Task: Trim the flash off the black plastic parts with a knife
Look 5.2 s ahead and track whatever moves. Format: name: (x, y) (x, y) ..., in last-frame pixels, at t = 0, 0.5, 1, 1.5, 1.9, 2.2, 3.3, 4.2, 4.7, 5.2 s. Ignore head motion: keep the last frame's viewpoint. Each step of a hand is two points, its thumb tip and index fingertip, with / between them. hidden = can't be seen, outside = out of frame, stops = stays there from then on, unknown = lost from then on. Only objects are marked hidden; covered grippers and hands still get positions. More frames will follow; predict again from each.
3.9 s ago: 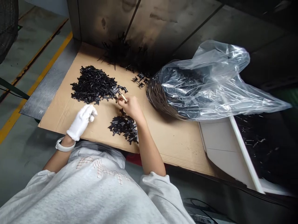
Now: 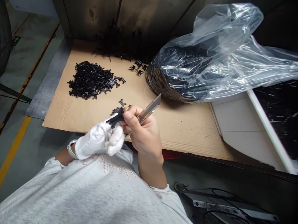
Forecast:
utility knife: (146, 112) (154, 110) (149, 114) (146, 119) (111, 87) (112, 84) (123, 140) (146, 127) (111, 125) (127, 131)
small black plastic part: (116, 118) (123, 112) (129, 116) hidden hidden hidden hidden hidden hidden hidden
left hand: (112, 121)/(109, 142) (120, 113)/(106, 137) (121, 116)/(110, 128) (120, 113)/(114, 122) (120, 111)/(115, 116) (111, 107)/(111, 110) (146, 97)/(141, 101) (157, 93)/(149, 98) (150, 93)/(147, 99) unknown
right hand: (124, 111)/(124, 124) (132, 104)/(130, 120) (133, 108)/(128, 124) (134, 115)/(131, 115) (109, 90)/(111, 90) (114, 87)/(111, 87) (126, 121)/(117, 106) (136, 126)/(136, 107) (111, 122)/(106, 110) (121, 127)/(122, 107)

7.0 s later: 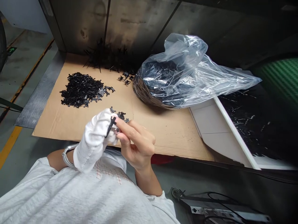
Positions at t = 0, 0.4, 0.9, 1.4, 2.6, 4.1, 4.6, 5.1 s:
utility knife: (117, 132) (114, 135) (115, 133) (134, 117) (116, 107) (109, 139) (113, 138) (126, 119)
small black plastic part: hidden hidden hidden hidden (101, 111) (102, 132) (102, 131) (104, 128)
right hand: (116, 134)/(109, 118) (112, 137)/(106, 120) (115, 137)/(106, 121) (112, 116)/(112, 120) (100, 112)/(101, 117) (108, 139)/(100, 127) (114, 141)/(102, 126) (106, 120)/(107, 127)

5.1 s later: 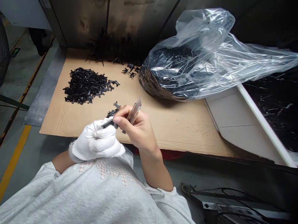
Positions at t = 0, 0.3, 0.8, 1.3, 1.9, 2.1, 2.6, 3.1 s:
utility knife: (133, 114) (125, 108) (109, 90) (126, 104) (115, 127) (114, 129) (112, 131) (143, 118)
small black plastic part: (109, 124) (118, 113) hidden hidden hidden hidden hidden hidden
small black plastic part: hidden hidden hidden (110, 107) (110, 121) (109, 124) (106, 127) (110, 115)
left hand: (110, 119)/(98, 136) (89, 113)/(88, 125) (90, 114)/(90, 123) (110, 103)/(108, 111) (115, 122)/(110, 131) (114, 122)/(113, 132) (109, 123)/(108, 137) (101, 111)/(112, 116)
right hand: (111, 116)/(112, 123) (118, 112)/(120, 117) (108, 93)/(107, 93) (114, 106)/(110, 110) (114, 129)/(105, 120) (115, 132)/(104, 120) (113, 134)/(103, 121) (115, 116)/(114, 117)

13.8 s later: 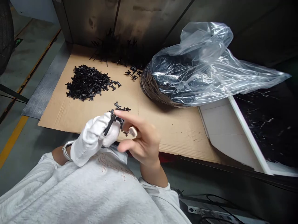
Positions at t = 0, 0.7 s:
utility knife: (132, 132) (122, 92)
right hand: (115, 144)/(110, 115) (115, 96)/(116, 97)

